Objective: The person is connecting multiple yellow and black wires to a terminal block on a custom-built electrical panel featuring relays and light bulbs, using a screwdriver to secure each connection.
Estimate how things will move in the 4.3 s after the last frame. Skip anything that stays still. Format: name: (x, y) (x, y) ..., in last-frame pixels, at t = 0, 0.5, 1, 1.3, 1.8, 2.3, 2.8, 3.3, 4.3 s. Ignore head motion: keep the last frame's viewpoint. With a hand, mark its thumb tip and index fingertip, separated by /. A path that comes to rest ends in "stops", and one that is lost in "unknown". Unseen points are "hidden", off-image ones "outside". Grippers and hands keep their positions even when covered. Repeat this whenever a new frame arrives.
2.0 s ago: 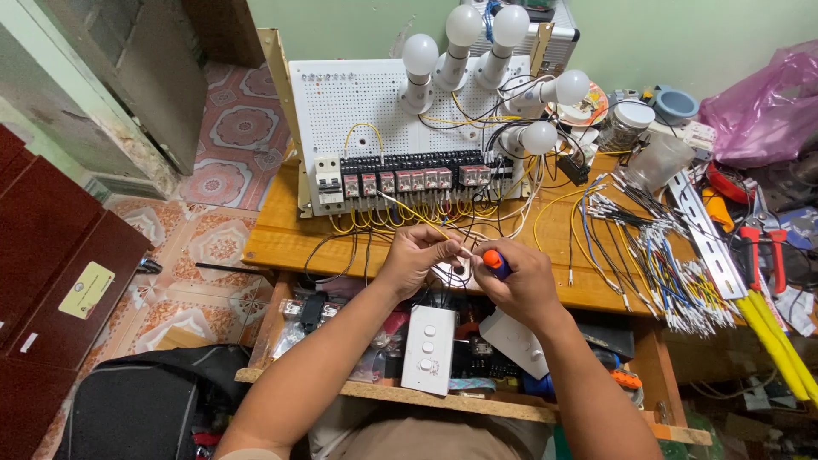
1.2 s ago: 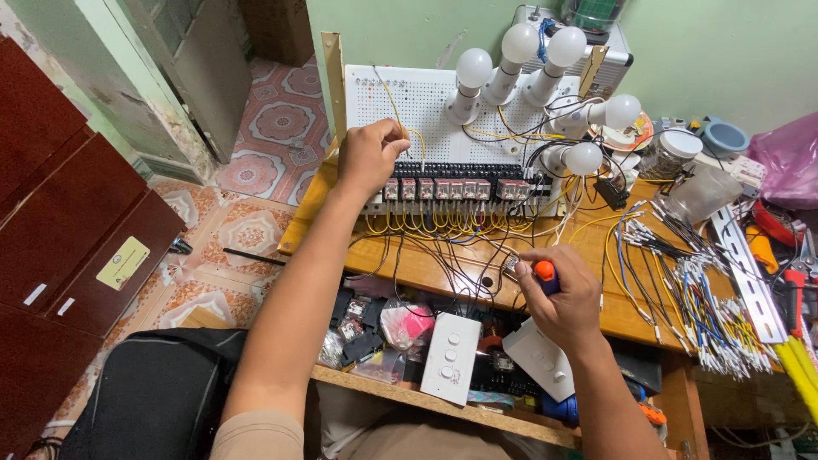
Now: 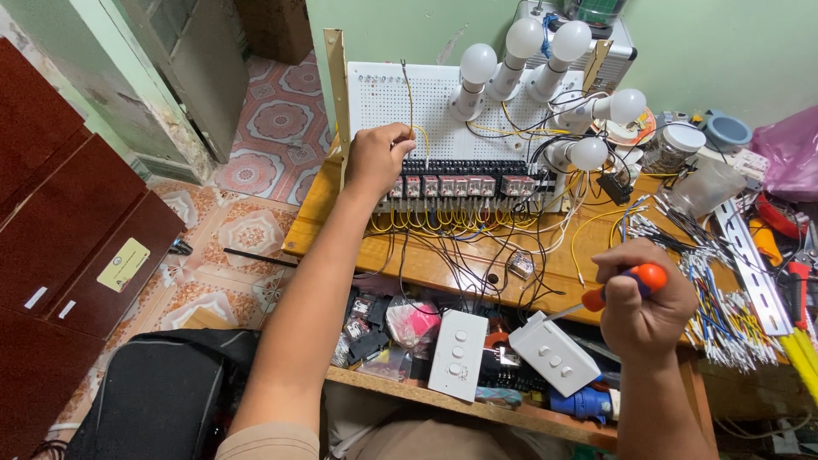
orange and blue screwdriver: (601, 296) (455, 192) (440, 192) (436, 189) (428, 184) (419, 177) (416, 184) (417, 183) (451, 170)
right hand: (619, 282)/(602, 264) (448, 209)/(457, 196) (429, 204)/(435, 189) (426, 203)/(432, 189) (423, 199)/(411, 187) (408, 197)/(405, 186) (418, 201)/(400, 189) (416, 205)/(395, 188) (456, 182)/(446, 184)

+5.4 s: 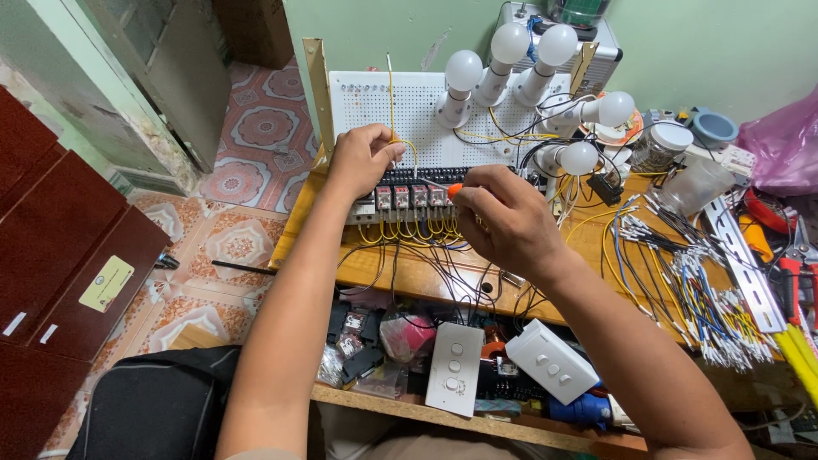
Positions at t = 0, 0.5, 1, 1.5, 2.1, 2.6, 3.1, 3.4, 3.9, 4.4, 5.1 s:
orange and blue screwdriver: (455, 190) (447, 193) (444, 194) (435, 193) (427, 191) (417, 192) (413, 192) (411, 191) (418, 189) (399, 192) (509, 249)
left hand: (402, 145)/(398, 146) (400, 151)/(397, 146) (399, 152)/(396, 149) (399, 156)/(396, 153) (399, 158)/(394, 155) (400, 160)/(397, 155) (400, 160)/(398, 155) (400, 159)/(396, 155) (398, 160)/(396, 156) (400, 158)/(395, 156) (409, 131)/(398, 99)
right hand: (464, 199)/(457, 202) (453, 201)/(446, 204) (451, 202)/(444, 205) (440, 204)/(433, 207) (427, 205)/(421, 205) (408, 208)/(409, 197) (396, 215)/(403, 191) (400, 212)/(409, 198) (422, 207)/(408, 184) (401, 214)/(405, 208) (518, 263)/(522, 251)

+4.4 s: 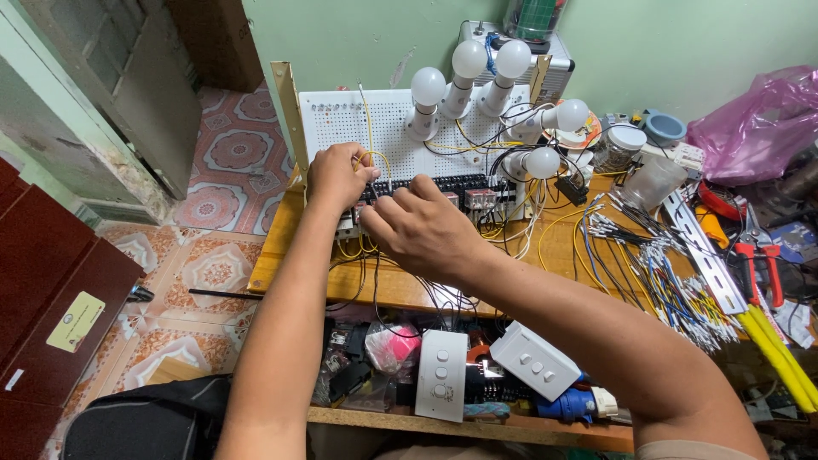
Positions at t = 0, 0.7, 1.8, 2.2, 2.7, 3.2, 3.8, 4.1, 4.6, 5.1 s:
orange and blue screwdriver: (372, 204) (482, 253) (548, 260) (548, 262) (546, 263) (542, 260) (460, 215) (446, 214) (425, 201) (432, 207)
short yellow jumper wire: (369, 130) (370, 129) (390, 148) (384, 150) (389, 153) stops
left hand: (372, 172)/(368, 170) (379, 146)/(366, 116) (410, 166)/(409, 160) (401, 172)/(403, 160) (403, 177)/(405, 164) stops
right hand: (375, 226)/(378, 219) (492, 265)/(494, 254) (562, 261)/(567, 259) (562, 261)/(567, 259) (560, 262)/(565, 260) (556, 261)/(560, 258) (460, 228)/(465, 217) (443, 226)/(451, 215) (423, 215)/(423, 204) (431, 212)/(434, 206)

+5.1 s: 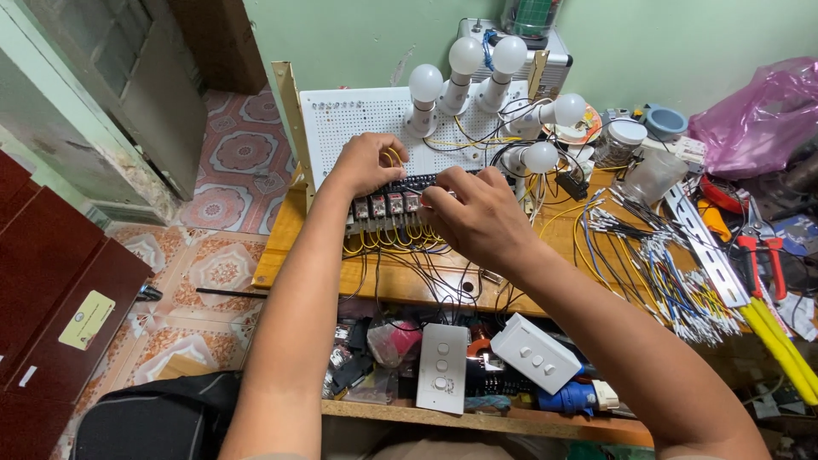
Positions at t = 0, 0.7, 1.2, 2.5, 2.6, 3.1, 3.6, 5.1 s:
orange and blue screwdriver: (429, 202) (424, 202) (420, 202) (415, 202) (418, 204) (635, 212) (741, 261) (683, 262)
left hand: (405, 177)/(407, 161) (405, 178)/(407, 166) (406, 174)/(408, 163) (400, 158)/(402, 152) (400, 155)/(399, 151) (388, 138)/(386, 138) (396, 141)/(392, 140) (389, 136)/(384, 136)
right hand: (428, 206)/(431, 201) (424, 204)/(425, 198) (420, 205)/(420, 197) (409, 219)/(423, 216) (416, 215)/(425, 219) (682, 195)/(679, 195) (712, 251)/(721, 248) (672, 277)/(672, 259)

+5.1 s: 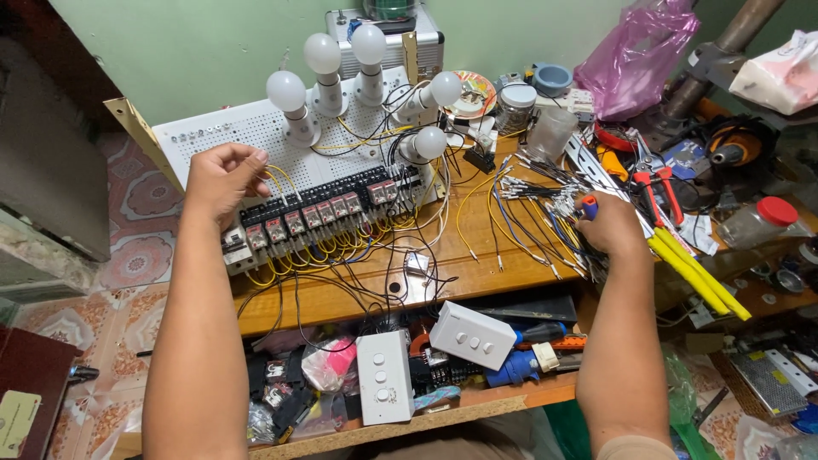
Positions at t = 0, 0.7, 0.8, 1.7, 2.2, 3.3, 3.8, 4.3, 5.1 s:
orange and blue screwdriver: (588, 208) (632, 179) (637, 178) (383, 174) (297, 167) (287, 135) (263, 124) (280, 154) (297, 154)
short yellow jumper wire: hidden (619, 156) (626, 151) (355, 171) hidden (280, 157) (263, 151) (253, 132) (258, 135)
left hand: (267, 152)/(263, 153) (267, 153)/(266, 154) (267, 152)/(265, 154) (274, 163)/(272, 156) (272, 177)/(280, 162) (276, 168)/(284, 163) (276, 165)/(282, 164) stops
right hand: (582, 225)/(579, 207) (619, 173)/(626, 159) (627, 171)/(632, 157) (378, 183)/(375, 175) (302, 179)/(317, 176) (300, 141)/(300, 136) (265, 128)/(257, 115) (282, 163)/(285, 158) (293, 167)/(294, 164)

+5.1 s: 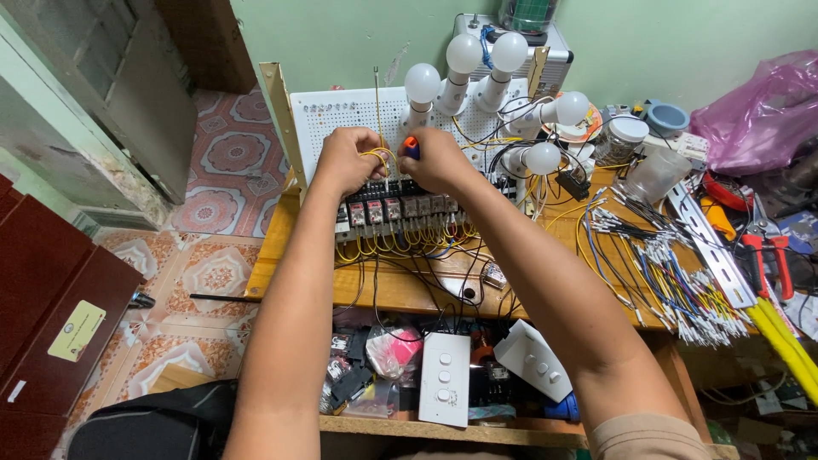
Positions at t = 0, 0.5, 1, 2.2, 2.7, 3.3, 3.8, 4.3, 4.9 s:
orange and blue screwdriver: (410, 147) (406, 154) (451, 176) (723, 392) (656, 376) (527, 345) (441, 211) (418, 213) (395, 210)
left hand: (385, 154)/(388, 152) (385, 157)/(388, 152) (375, 165)/(377, 162) (369, 160)/(370, 158) (369, 161)/(372, 157) (370, 160)/(373, 156) (375, 167)/(380, 158) (381, 174)/(380, 163) (382, 164)/(379, 165)
right hand: (404, 158)/(404, 155) (397, 175)/(395, 163) (430, 191)/(421, 173) (728, 389)/(736, 390) unknown

